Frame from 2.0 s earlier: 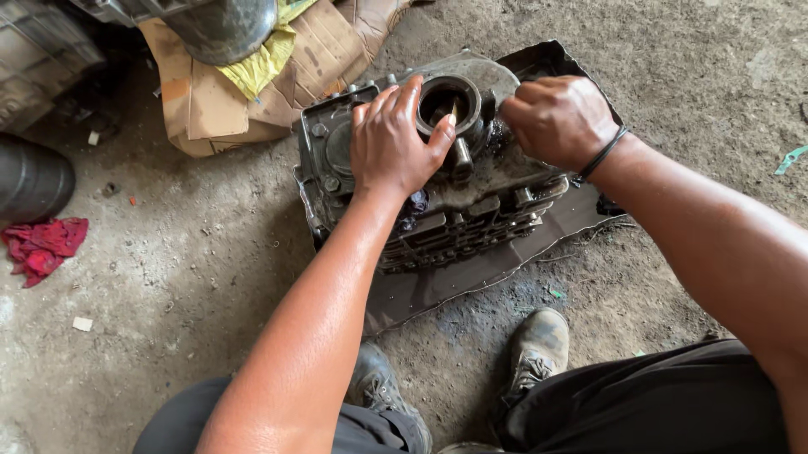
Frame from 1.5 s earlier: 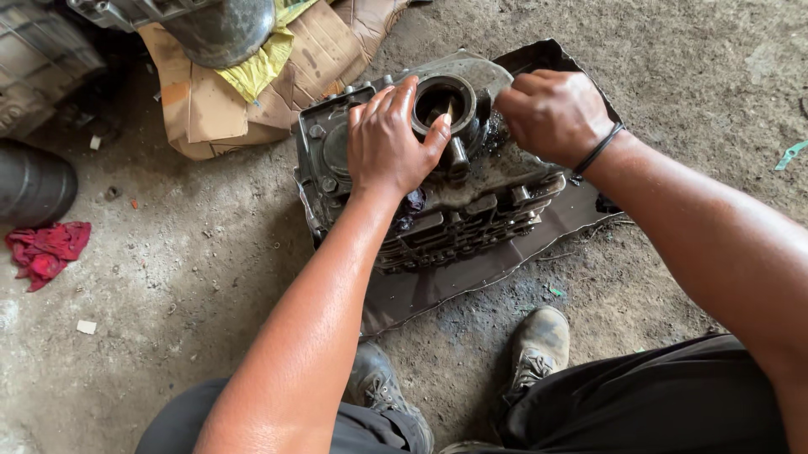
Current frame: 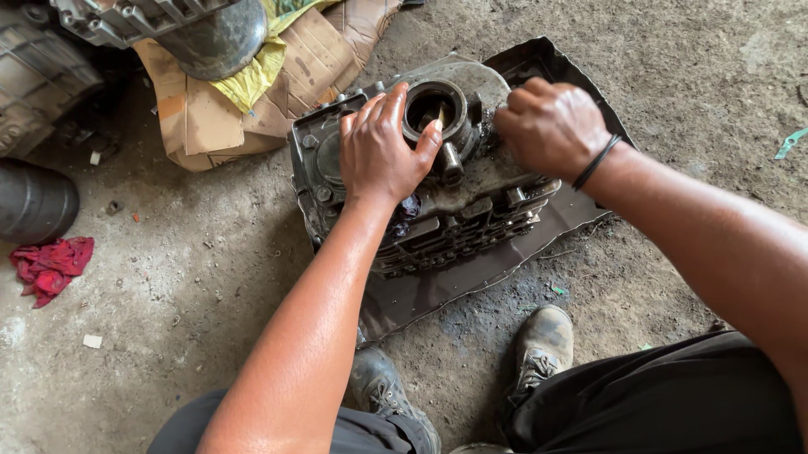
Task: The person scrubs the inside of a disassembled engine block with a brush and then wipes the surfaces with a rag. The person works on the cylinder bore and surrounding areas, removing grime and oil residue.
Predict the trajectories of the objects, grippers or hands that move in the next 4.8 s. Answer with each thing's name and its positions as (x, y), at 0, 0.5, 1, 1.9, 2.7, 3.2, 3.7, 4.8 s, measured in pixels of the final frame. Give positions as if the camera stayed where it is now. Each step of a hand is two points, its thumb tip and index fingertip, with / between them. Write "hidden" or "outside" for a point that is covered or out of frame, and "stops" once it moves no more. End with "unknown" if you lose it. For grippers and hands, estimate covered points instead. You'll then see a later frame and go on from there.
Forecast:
thin metal scraper tool: (495, 135) (484, 152) (475, 155) (496, 134) (469, 168) (487, 144) (505, 121) (500, 134)
right hand: (504, 116)/(513, 120) (491, 145)/(502, 148) (482, 150)/(496, 156) (498, 127)/(519, 140) (474, 168)/(490, 166) (482, 151)/(496, 159) (502, 118)/(516, 127) (500, 126)/(516, 130)

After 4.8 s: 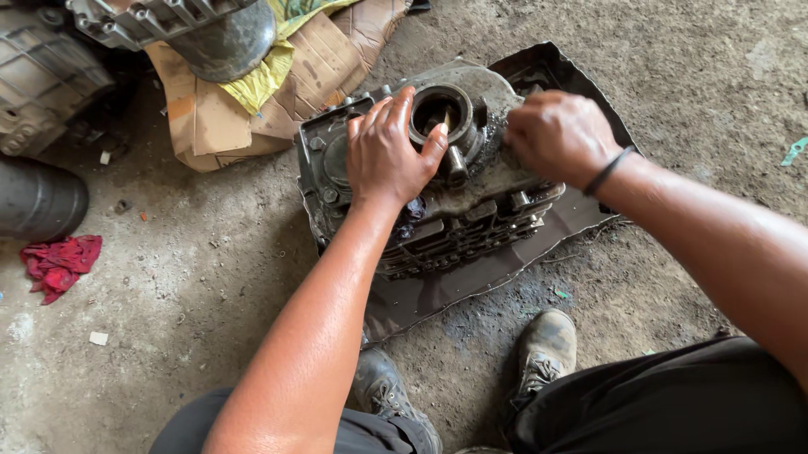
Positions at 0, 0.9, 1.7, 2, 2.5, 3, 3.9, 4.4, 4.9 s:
thin metal scraper tool: (505, 135) (502, 160) (502, 142) (504, 143) (500, 124) (503, 139) (496, 123) (508, 143) (500, 150)
right hand: (505, 127)/(521, 131) (514, 152)/(503, 159) (520, 134)/(504, 139) (518, 133)/(500, 139) (516, 114)/(503, 117) (511, 129)/(500, 137) (513, 113)/(518, 130) (526, 131)/(517, 142) (516, 134)/(508, 142)

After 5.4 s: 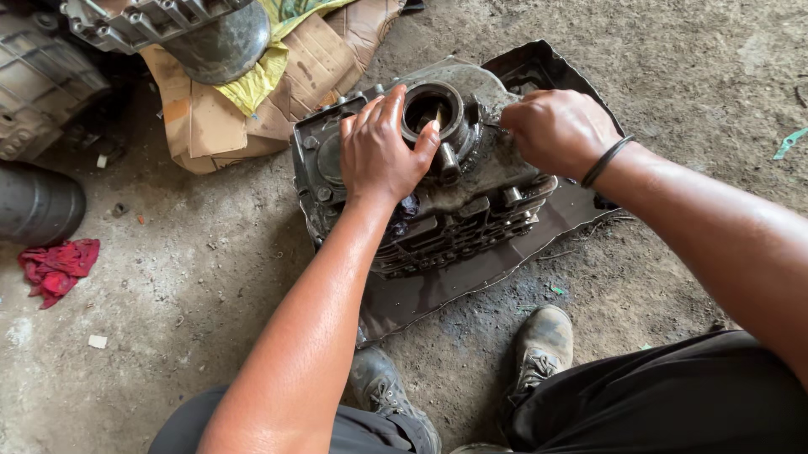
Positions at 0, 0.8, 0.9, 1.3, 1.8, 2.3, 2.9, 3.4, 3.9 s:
thin metal scraper tool: (497, 126) (499, 172) (500, 167) (515, 131) (506, 154) (510, 131) (523, 138) (514, 129) (498, 124)
right hand: (518, 122)/(506, 131) (511, 162)/(513, 169) (517, 156)/(512, 160) (539, 129)/(535, 139) (516, 141)/(504, 137) (534, 130)/(525, 131) (532, 138)/(528, 137) (525, 129)/(521, 126) (501, 119)/(510, 128)

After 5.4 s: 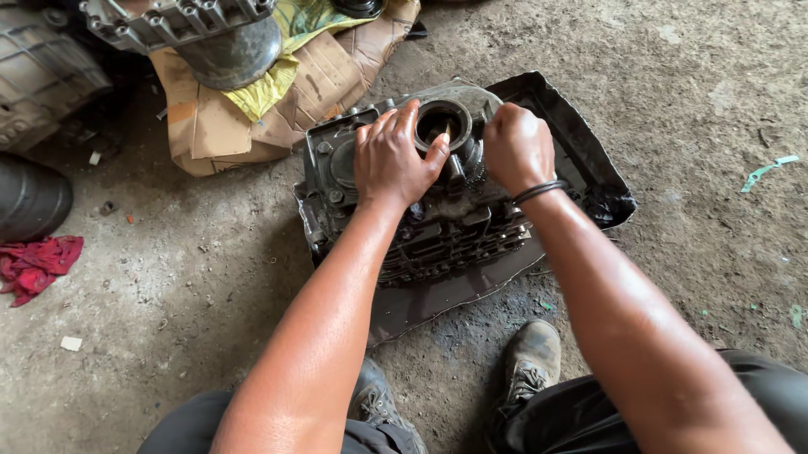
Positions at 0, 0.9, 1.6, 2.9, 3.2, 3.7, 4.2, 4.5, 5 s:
thin metal scraper tool: (487, 112) (493, 123) (491, 119) (491, 116) (482, 126) (480, 132) (481, 134) (491, 129) (488, 128)
right hand: (491, 125)/(494, 132) (502, 131)/(501, 131) (492, 112)/(508, 134) (489, 108)/(505, 123) (484, 118)/(506, 136) (488, 122)/(506, 139) (487, 131)/(504, 142) (496, 121)/(512, 137) (492, 122)/(508, 138)

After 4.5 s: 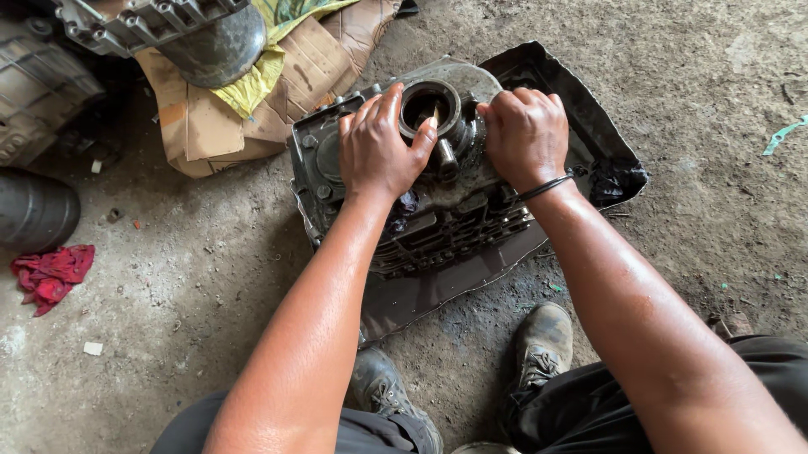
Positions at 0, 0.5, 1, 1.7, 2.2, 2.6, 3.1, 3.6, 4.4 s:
thin metal scraper tool: (477, 111) (474, 111) (473, 111) (478, 100) (475, 115) (479, 116) (482, 118) (499, 104) (474, 164)
right hand: (482, 102)/(501, 118) (477, 104)/(496, 120) (476, 107)/(493, 120) (490, 107)/(491, 104) (489, 125)/(492, 130) (493, 123)/(491, 124) (498, 118)/(498, 126) (502, 113)/(502, 117) (467, 126)/(465, 132)

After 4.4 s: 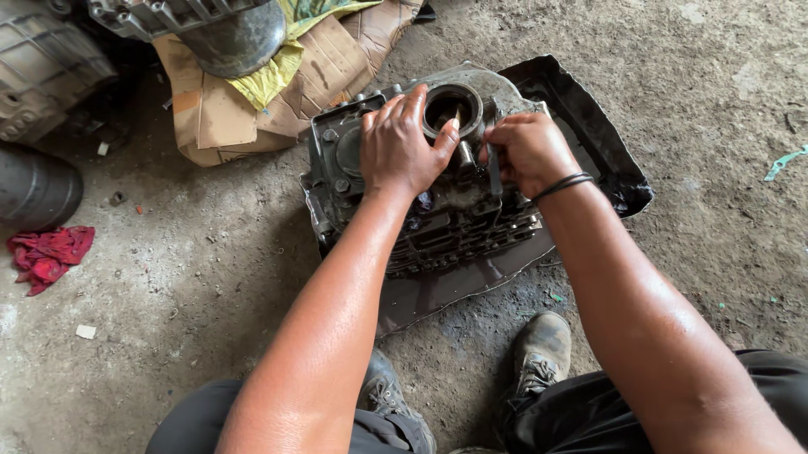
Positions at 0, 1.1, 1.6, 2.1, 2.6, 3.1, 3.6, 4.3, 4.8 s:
thin metal scraper tool: (494, 166) (509, 103) (498, 97) (498, 103) (499, 101) (501, 103) (493, 110) (502, 107) (506, 97)
right hand: (489, 129)/(487, 135) (504, 101)/(502, 110) (501, 95)/(506, 102) (498, 106)/(507, 119) (499, 108)/(508, 119) (500, 107)/(508, 119) (493, 114)/(505, 127) (502, 111)/(509, 121) (518, 84)/(515, 96)

